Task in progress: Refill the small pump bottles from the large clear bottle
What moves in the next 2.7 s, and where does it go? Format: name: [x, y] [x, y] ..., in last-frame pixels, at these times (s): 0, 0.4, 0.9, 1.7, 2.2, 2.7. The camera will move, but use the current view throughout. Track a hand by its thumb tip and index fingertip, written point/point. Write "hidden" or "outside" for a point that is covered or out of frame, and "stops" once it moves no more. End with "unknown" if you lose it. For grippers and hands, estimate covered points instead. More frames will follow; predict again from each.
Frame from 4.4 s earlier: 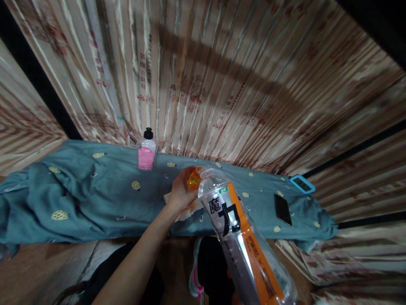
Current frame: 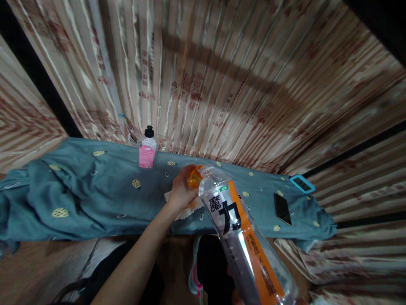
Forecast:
left hand: [205, 182]/[198, 169] [205, 183]/[198, 170] [200, 181]/[194, 169] [200, 178]/[196, 166] [203, 178]/[197, 167] [201, 174]/[195, 168]

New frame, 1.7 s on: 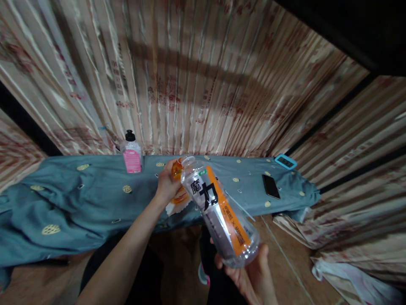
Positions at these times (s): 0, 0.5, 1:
right hand: [264, 243]/[225, 238] [262, 248]/[226, 237] [255, 248]/[217, 242]

